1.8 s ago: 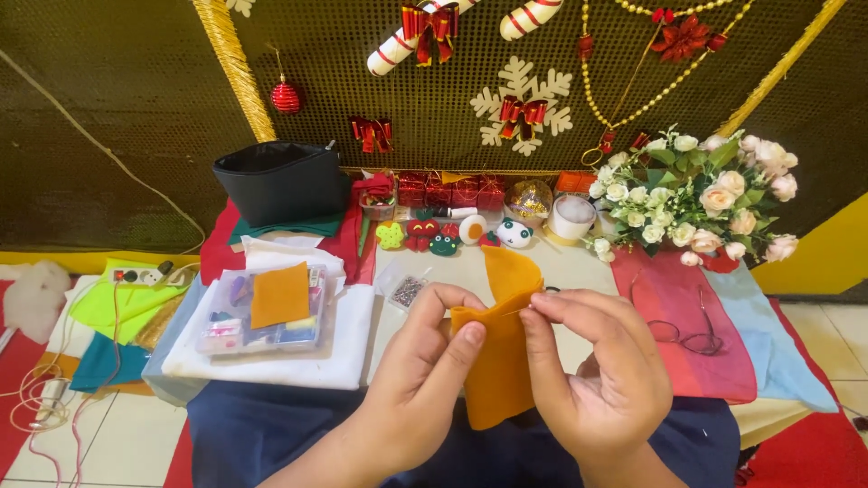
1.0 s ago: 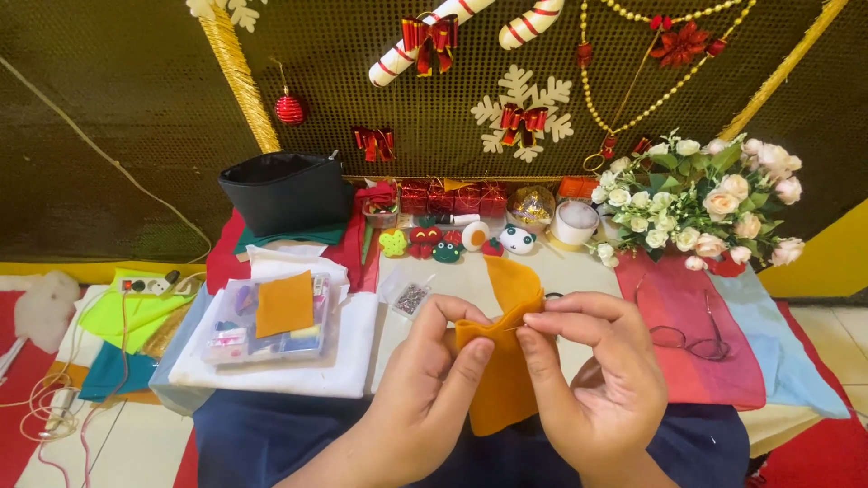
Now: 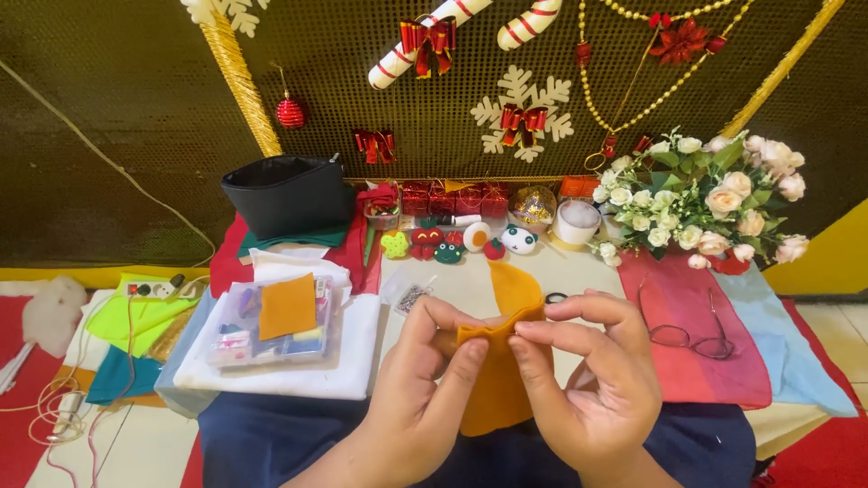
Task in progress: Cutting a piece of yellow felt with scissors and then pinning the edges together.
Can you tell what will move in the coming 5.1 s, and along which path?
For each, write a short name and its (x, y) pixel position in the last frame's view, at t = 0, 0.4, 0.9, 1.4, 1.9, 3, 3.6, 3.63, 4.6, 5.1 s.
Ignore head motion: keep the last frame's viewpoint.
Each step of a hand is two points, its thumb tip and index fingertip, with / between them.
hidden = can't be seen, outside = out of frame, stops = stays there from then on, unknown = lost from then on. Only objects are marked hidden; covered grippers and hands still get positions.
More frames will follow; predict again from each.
folded yellow felt piece: (499, 361) (495, 365) (498, 357) (494, 362) (473, 316) (448, 322) stops
small clear plastic pin box: (408, 297) (408, 297) (408, 297) (408, 297) (408, 297) (408, 297) (408, 297) (408, 297) (462, 247) (461, 271)
sewing pin: hidden hidden (507, 332) (491, 317) hidden hidden hidden hidden hidden hidden
left hand: (477, 343)/(477, 336) (476, 343)/(477, 338) (472, 333)/(478, 333) (454, 324)/(455, 311) (448, 314)/(424, 282) (492, 344)/(494, 317) (441, 313)/(427, 286) (434, 314)/(411, 282) (465, 317)/(412, 283) (484, 351)/(446, 281)
right hand: (521, 333)/(529, 326) (518, 331)/(526, 324) (536, 346)/(523, 281) (504, 335)/(514, 300) (472, 307)/(480, 277) (499, 337)/(498, 320) (508, 339)/(508, 319) (509, 339)/(508, 319) (496, 305)/(499, 278) (505, 308)/(495, 288)

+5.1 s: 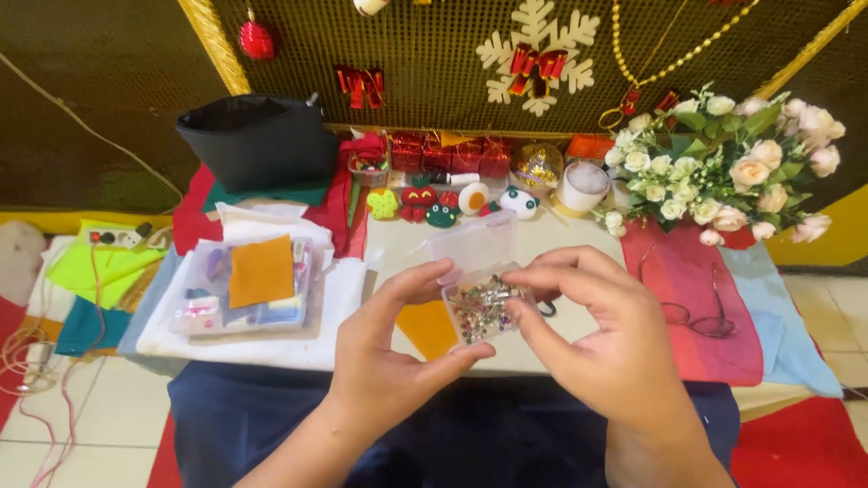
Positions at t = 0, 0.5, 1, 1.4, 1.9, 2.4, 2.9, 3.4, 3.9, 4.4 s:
folded yellow felt piece: (429, 328) (429, 328) (429, 328) (429, 328) (429, 328) (429, 328) (429, 328) (447, 297) (440, 303) (435, 266)
small clear plastic pin box: (481, 301) (478, 302) (474, 292) (466, 283) (454, 272) (404, 252) stops
sewing pin: hidden hidden (503, 271) (489, 254) hidden hidden hidden hidden hidden hidden
left hand: (487, 353)/(444, 268) (484, 357)/(444, 274) (474, 341)/(436, 266) (469, 324)/(434, 253) (457, 306)/(425, 252) (407, 273)/(381, 244) (444, 312)/(425, 279) (441, 312)/(420, 282) (427, 313)/(415, 304) (363, 246)/(413, 262)
right hand: (514, 303)/(504, 279) (511, 302)/(504, 291) (518, 274)/(515, 268) (501, 251)/(496, 251) (485, 244)/(482, 244) (538, 259)/(535, 259) (506, 272)/(515, 260) (458, 286)/(466, 277) (458, 291)/(463, 281) (472, 273)/(481, 265)

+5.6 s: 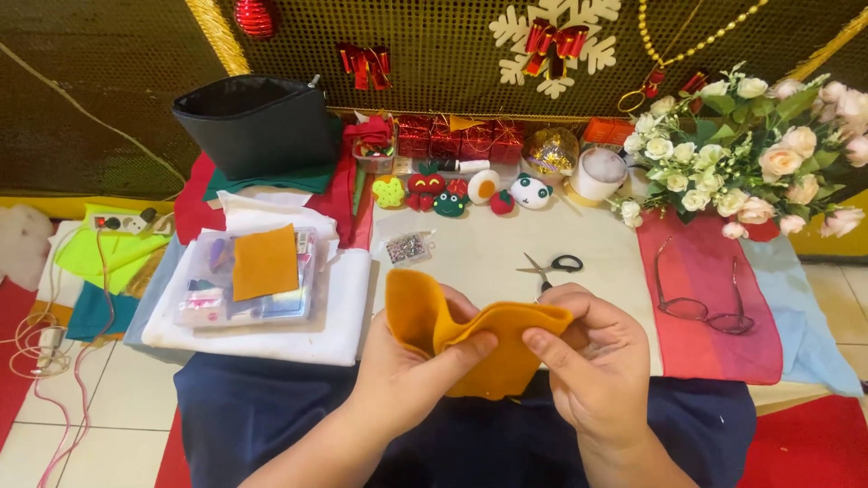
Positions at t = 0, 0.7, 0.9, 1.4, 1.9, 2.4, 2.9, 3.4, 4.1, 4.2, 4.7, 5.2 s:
folded yellow felt piece: (477, 344) (479, 356) (463, 370) (467, 395) (486, 432) hidden hidden (534, 419) (537, 438) (542, 446) (547, 435) (540, 428)
sewing pin: hidden hidden hidden (553, 349) (568, 336) (586, 327) (579, 332) (572, 321) (544, 321) (545, 323) (550, 330) (557, 331)
left hand: (488, 335)/(471, 323) (485, 386)/(458, 314) (501, 357)/(463, 351) (482, 339)/(461, 334) (486, 346)/(463, 338) (491, 350)/(464, 344) (495, 353)/(472, 348) (496, 355)/(471, 347) (514, 356)/(506, 326) (513, 345)/(515, 329) (512, 346)/(516, 331) (506, 346)/(516, 331)
right hand: (528, 336)/(544, 324) (530, 338)/(549, 343) (524, 341)/(544, 342) (570, 361)/(590, 347) (577, 347)/(590, 343) (563, 318)/(566, 325) (561, 317)/(561, 312) (558, 315)/(559, 312) (544, 312)/(556, 327) (540, 312)/(556, 327) (543, 326)/(564, 334) (576, 347)/(573, 319)

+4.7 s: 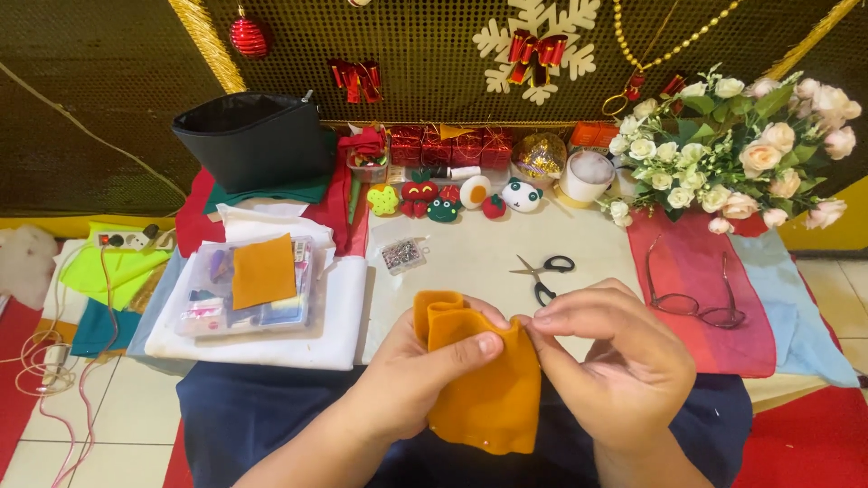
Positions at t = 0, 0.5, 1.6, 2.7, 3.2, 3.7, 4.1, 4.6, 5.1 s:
folded yellow felt piece: (481, 377) (481, 376) (484, 367) (486, 365) (486, 361) (482, 357) (482, 358) (481, 359) (479, 350)
sewing pin: (530, 321) (538, 323) (548, 337) (541, 343) hidden hidden hidden hidden hidden
left hand: (496, 338)/(501, 324) (490, 338)/(501, 324) (502, 344)/(495, 332) (502, 344)/(493, 334) (497, 340)/(495, 329) (486, 332)/(489, 324) (484, 327)/(489, 324) (489, 339)/(490, 329) (480, 328)/(484, 319)
right hand: (525, 317)/(543, 323) (557, 337)/(552, 310) (561, 341)/(559, 335) (548, 340)/(534, 321) (545, 337)/(547, 312) (545, 325)/(548, 303) (534, 326)/(545, 304) (545, 325)/(547, 301) (549, 329)/(548, 286)

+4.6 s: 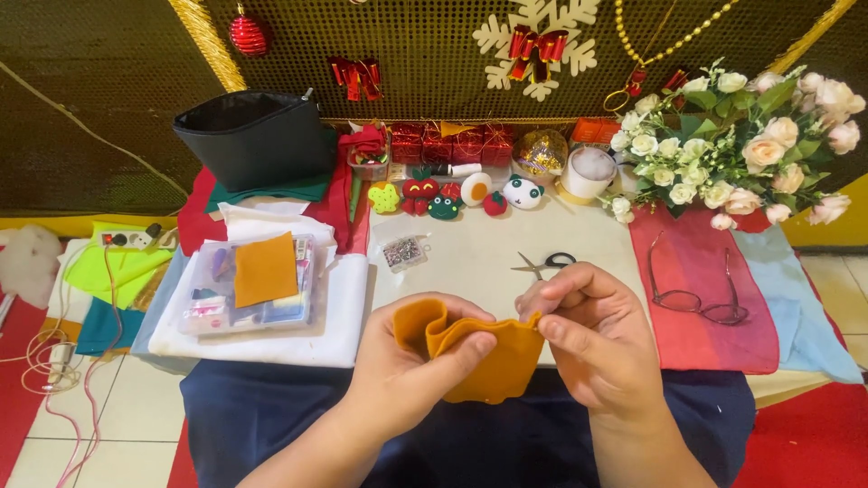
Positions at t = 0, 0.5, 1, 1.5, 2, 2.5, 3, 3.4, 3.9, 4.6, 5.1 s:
folded yellow felt piece: (481, 357) (480, 348) (446, 300) (432, 284) stops
sewing pin: hidden hidden hidden hidden hidden hidden hidden hidden hidden (430, 259) (414, 254)
left hand: (489, 336)/(490, 326) (480, 326)/(484, 317) (438, 274)/(417, 257) (398, 273)/(392, 258) (395, 239)/(402, 235) (391, 238)/(397, 234) (384, 239)/(391, 237) (383, 239)/(385, 235) (392, 241)/(390, 238) (402, 244)/(403, 239) (405, 258)/(409, 256)
right hand: (545, 322)/(547, 298) (549, 326)/(549, 283) (479, 267)/(491, 237) (472, 275)/(484, 254) (489, 286)/(496, 267) (486, 299)/(487, 280) (481, 306)/(479, 289) (479, 306)/(477, 289) (455, 293)/(456, 277) (441, 252)/(435, 248) (425, 258)/(417, 253)

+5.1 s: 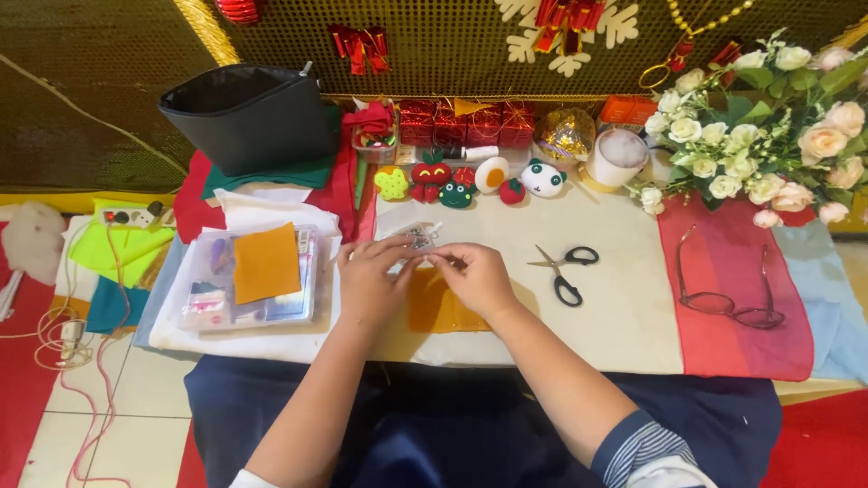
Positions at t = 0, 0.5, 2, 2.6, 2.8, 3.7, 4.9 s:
folded yellow felt piece: (439, 304) (439, 304) (462, 300) (489, 338) (497, 372) (492, 413) (476, 411)
sewing pin: (425, 253) hidden hidden (491, 313) (507, 336) (508, 349) (516, 312)
left hand: (416, 257)/(420, 255) (403, 263)/(404, 260) (464, 284)/(458, 278) (478, 330)/(492, 312) (498, 354)/(505, 349) (498, 365)/(503, 349) (486, 362)/(492, 344)
right hand: (436, 259)/(429, 253) (422, 245)/(424, 243) (495, 268)/(492, 267) (508, 310)/(514, 309) (523, 332)/(534, 347) (512, 346)/(521, 352) (509, 330)/(520, 329)

